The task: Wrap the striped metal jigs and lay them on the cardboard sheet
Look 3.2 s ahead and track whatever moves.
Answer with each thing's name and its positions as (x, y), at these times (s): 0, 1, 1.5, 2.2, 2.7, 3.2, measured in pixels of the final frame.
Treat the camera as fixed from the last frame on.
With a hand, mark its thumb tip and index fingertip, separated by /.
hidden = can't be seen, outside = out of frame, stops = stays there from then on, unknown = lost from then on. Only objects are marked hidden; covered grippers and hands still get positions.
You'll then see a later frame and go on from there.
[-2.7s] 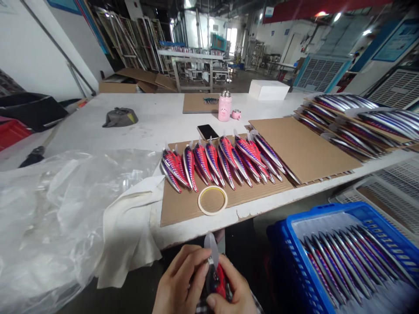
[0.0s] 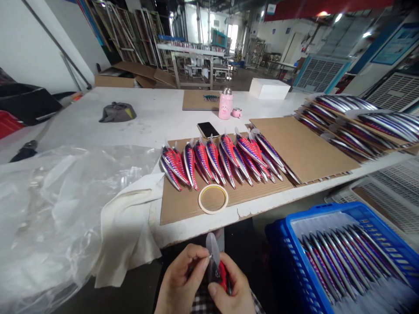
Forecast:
left hand: (207, 261)/(207, 261) (216, 272)/(210, 267) (211, 261)/(207, 259) (207, 263)/(206, 264) (208, 263)/(205, 265) (211, 264)/(209, 263)
right hand: (209, 286)/(211, 254) (216, 259)/(218, 272) (213, 265)/(210, 264) (211, 273)/(209, 265) stops

